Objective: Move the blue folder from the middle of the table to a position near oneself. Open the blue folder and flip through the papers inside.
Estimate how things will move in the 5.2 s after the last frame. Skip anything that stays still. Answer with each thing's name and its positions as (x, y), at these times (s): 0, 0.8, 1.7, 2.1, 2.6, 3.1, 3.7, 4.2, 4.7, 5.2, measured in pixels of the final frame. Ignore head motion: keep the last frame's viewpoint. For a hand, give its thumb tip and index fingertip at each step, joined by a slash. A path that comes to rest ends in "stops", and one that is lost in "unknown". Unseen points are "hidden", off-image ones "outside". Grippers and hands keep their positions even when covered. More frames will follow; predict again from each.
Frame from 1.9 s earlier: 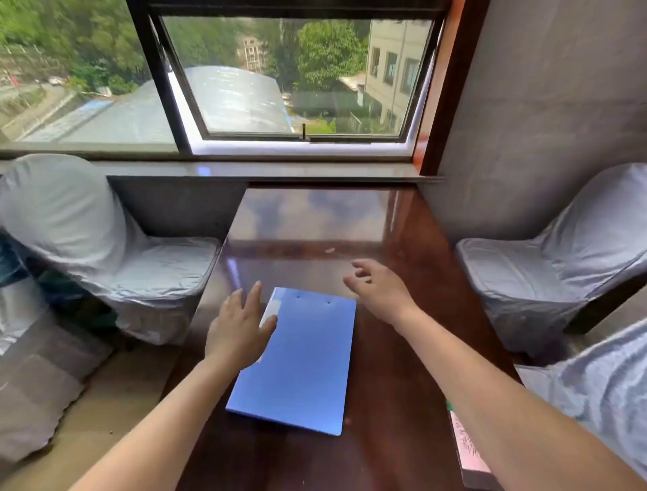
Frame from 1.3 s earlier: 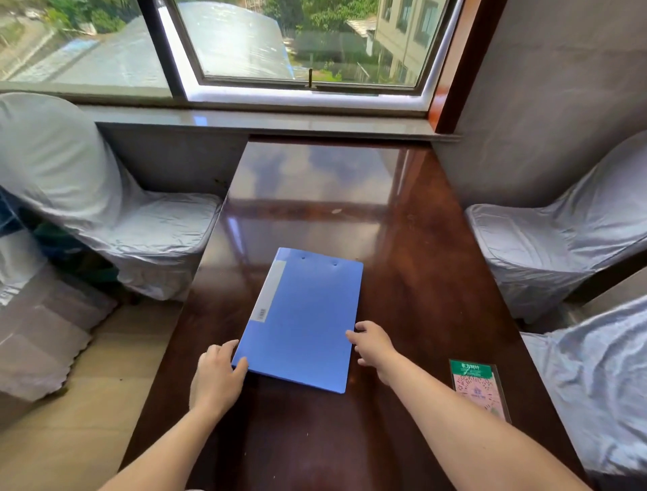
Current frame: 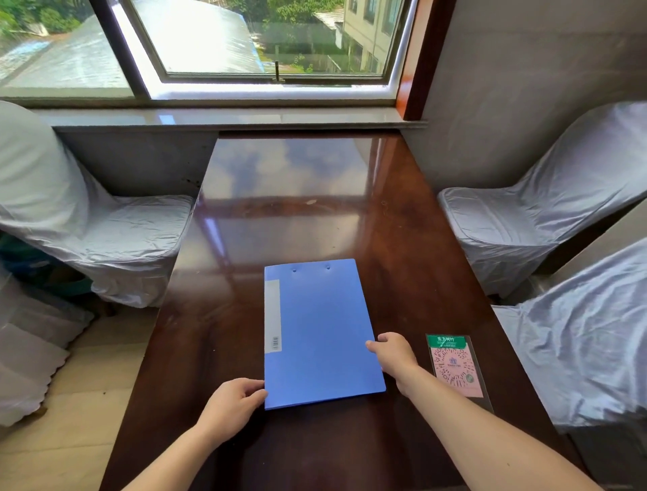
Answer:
blue folder: (318, 330) (337, 341) (326, 291) (302, 243) (292, 212) (261, 214) (251, 226) (237, 225) (212, 230) (234, 246)
menu sheet with orange borders: hidden hidden hidden hidden hidden (246, 186) (273, 216) (292, 237) (312, 234) (322, 223)
left hand: (266, 392)/(279, 389) (287, 378)/(288, 384) (296, 380)/(269, 310) (281, 349)/(236, 278) (240, 308)/(218, 259) (179, 278)/(220, 277) (174, 291)/(195, 260) (167, 285)/(185, 259) (178, 278)/(183, 259) (240, 301)/(262, 290)
right hand: (371, 342)/(374, 344) (382, 354)/(387, 361) (365, 297)/(365, 289) (349, 264)/(350, 249) (341, 220)/(343, 197) (355, 214)/(352, 192) (349, 260)/(351, 221) (368, 226)/(341, 226) (354, 244)/(356, 206) (363, 224)/(355, 201)

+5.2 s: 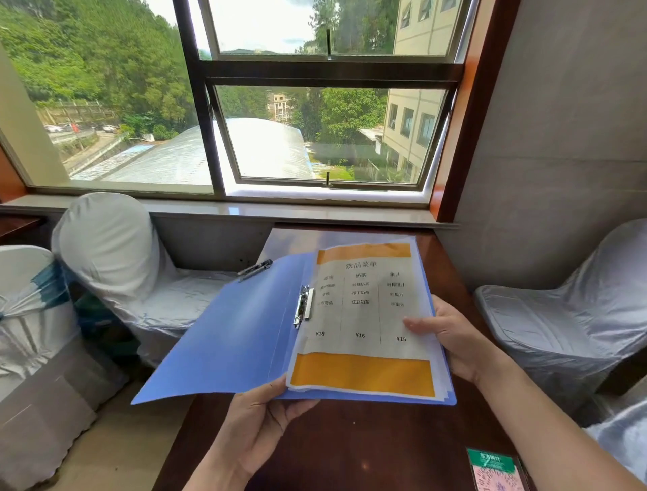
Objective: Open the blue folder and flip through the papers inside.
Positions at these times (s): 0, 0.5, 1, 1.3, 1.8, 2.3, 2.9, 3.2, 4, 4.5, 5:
blue folder: (293, 329) (268, 296) (272, 301) (270, 300) (275, 302) (276, 324) (279, 325) (281, 332) (339, 369) (294, 322) (283, 300)
menu sheet with orange borders: (364, 316) (355, 295) (359, 287) (363, 287) (358, 276) (294, 283) (279, 299) (288, 306) (316, 339) (280, 302) (263, 289)
menu sheet with orange borders: hidden hidden (397, 370) (401, 366) (384, 366) (388, 321) (384, 326) (389, 327) (410, 394) (387, 344) (370, 296)
left hand: (289, 379)/(307, 371) (289, 362)/(294, 341) (300, 367)/(313, 360) (300, 364)/(311, 353) (301, 359)/(317, 348) (325, 399)/(329, 353) (300, 355)/(304, 326) (300, 370)/(304, 337) (313, 400)/(317, 368) (293, 376)/(291, 348) (290, 347)/(303, 333)
right hand: (400, 320)/(393, 299) (404, 353)/(420, 298) (411, 329)/(415, 323) (420, 327)/(419, 321) (394, 300)/(396, 259) (296, 345)/(288, 309) (309, 361)/(282, 346) (327, 325)/(318, 299) (358, 260)/(385, 276) (404, 270)/(413, 250) (357, 391)/(373, 328)

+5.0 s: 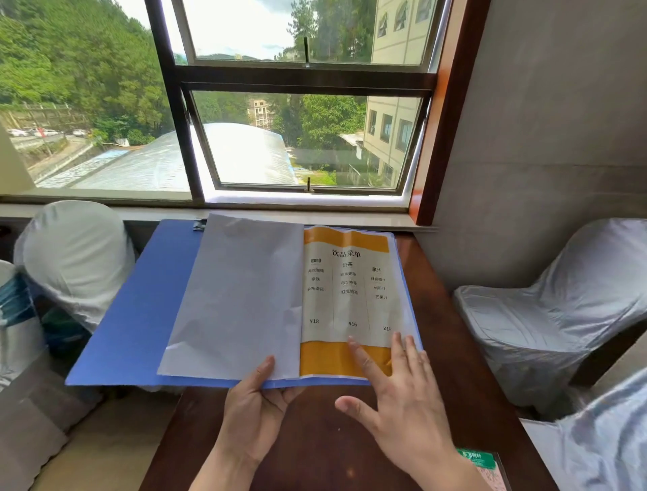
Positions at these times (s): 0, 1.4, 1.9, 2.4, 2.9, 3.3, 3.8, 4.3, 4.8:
blue folder: (263, 309) (264, 305) (271, 311) (278, 320) (269, 315) (270, 313) (269, 313) (262, 310) (269, 310)
menu sheet with orange borders: (351, 302) (355, 288) (342, 266) (262, 296) (247, 302) (249, 298) (249, 299) (243, 299) (240, 296)
menu sheet with drink pictures and blank back: hidden hidden (397, 318) (381, 317) (363, 305) (359, 304) (344, 292) (345, 295) (326, 267)
left hand: (272, 357)/(284, 342) (279, 348)/(292, 331) (284, 350)/(311, 344) (296, 368)/(300, 337) (289, 376)/(299, 372) (294, 366)/(301, 370) (292, 365)/(304, 358) (286, 365)/(298, 352) (296, 368)/(291, 335)
right hand: (339, 399)/(354, 334) (375, 335)/(373, 327) (318, 348)/(319, 294) (264, 367)/(260, 309) (347, 359)/(350, 314) (365, 392)/(382, 330) (336, 381)/(365, 327) (375, 345)/(369, 315) (312, 312)/(352, 256)

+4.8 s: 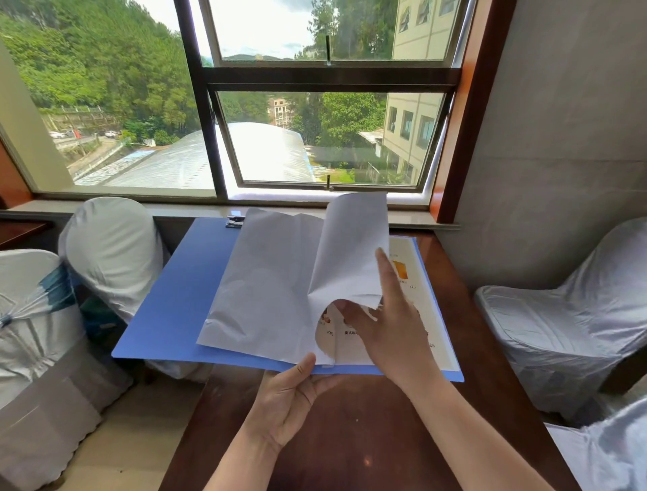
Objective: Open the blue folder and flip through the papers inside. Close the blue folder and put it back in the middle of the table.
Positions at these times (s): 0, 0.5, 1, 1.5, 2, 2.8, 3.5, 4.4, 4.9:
blue folder: (293, 300) (302, 304) (303, 303) (279, 295) (282, 297) (288, 317) (299, 316) (358, 331) (352, 354)
menu sheet with drink pictures and blank back: (349, 258) (318, 280) (288, 280) (261, 285) (265, 285) (267, 304) (274, 303) hidden hidden
left hand: (318, 354)/(314, 324) (322, 357)/(318, 325) (319, 359)/(309, 318) (301, 355)/(293, 321) (304, 355)/(296, 322) (277, 358)/(274, 334) (279, 356)/(280, 335) (311, 411)/(314, 352) (301, 388)/(303, 372)
right hand: (336, 301)/(374, 249) (290, 308)/(324, 238) (289, 326)/(292, 291) (387, 347)/(396, 314) (374, 354)/(393, 307) (407, 345)/(406, 331) (402, 352)/(403, 339) (400, 360)/(401, 343) (410, 357)/(390, 370)

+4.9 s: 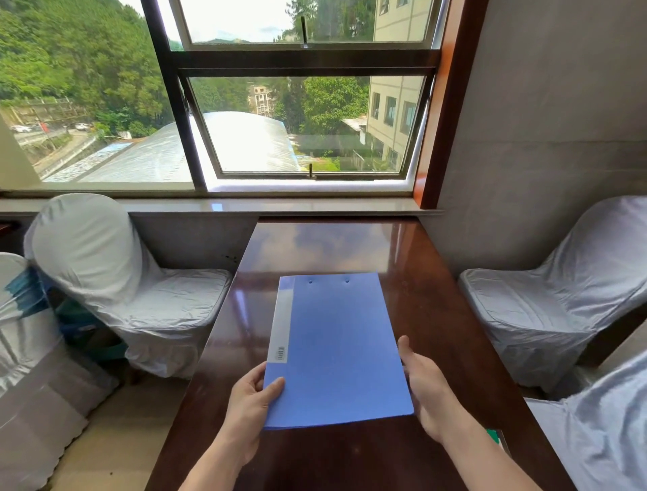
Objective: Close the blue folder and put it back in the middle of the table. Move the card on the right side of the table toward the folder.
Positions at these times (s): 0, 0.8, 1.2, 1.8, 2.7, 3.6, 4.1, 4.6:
blue folder: (336, 346) (341, 395) (336, 398) (338, 398) (354, 425) (384, 435) (384, 433) (387, 429)
pink and green QR code card: (495, 440) (495, 440) (495, 440) (495, 440) (495, 440) (495, 440) (502, 467) (499, 464)
left hand: (285, 384)/(286, 367) (290, 447)/(298, 428) (283, 456)/(299, 436) (287, 451)/(302, 420) (299, 477)/(322, 448) (326, 483)/(350, 451) (338, 479)/(332, 430) (343, 471)/(339, 423)
right hand: (394, 346)/(374, 361) (388, 414)/(386, 415) (394, 419)/(396, 419) (396, 419)/(396, 408) (415, 449)/(415, 435) (458, 473)/(446, 467) (501, 490)/(494, 458) outside/(493, 469)

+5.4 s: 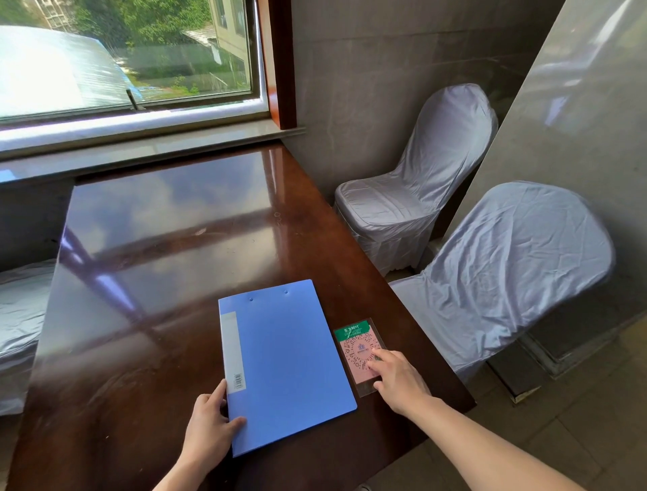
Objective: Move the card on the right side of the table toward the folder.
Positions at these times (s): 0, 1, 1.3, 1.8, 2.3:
left hand: (243, 419)/(233, 377) (248, 414)/(244, 385) (248, 417)/(247, 390) (240, 407)/(219, 386) (186, 420)/(172, 408)
right hand: (375, 377)/(368, 356) (374, 376)/(368, 355) (374, 376)/(369, 355) (374, 375)/(371, 352) (330, 346)/(329, 323)

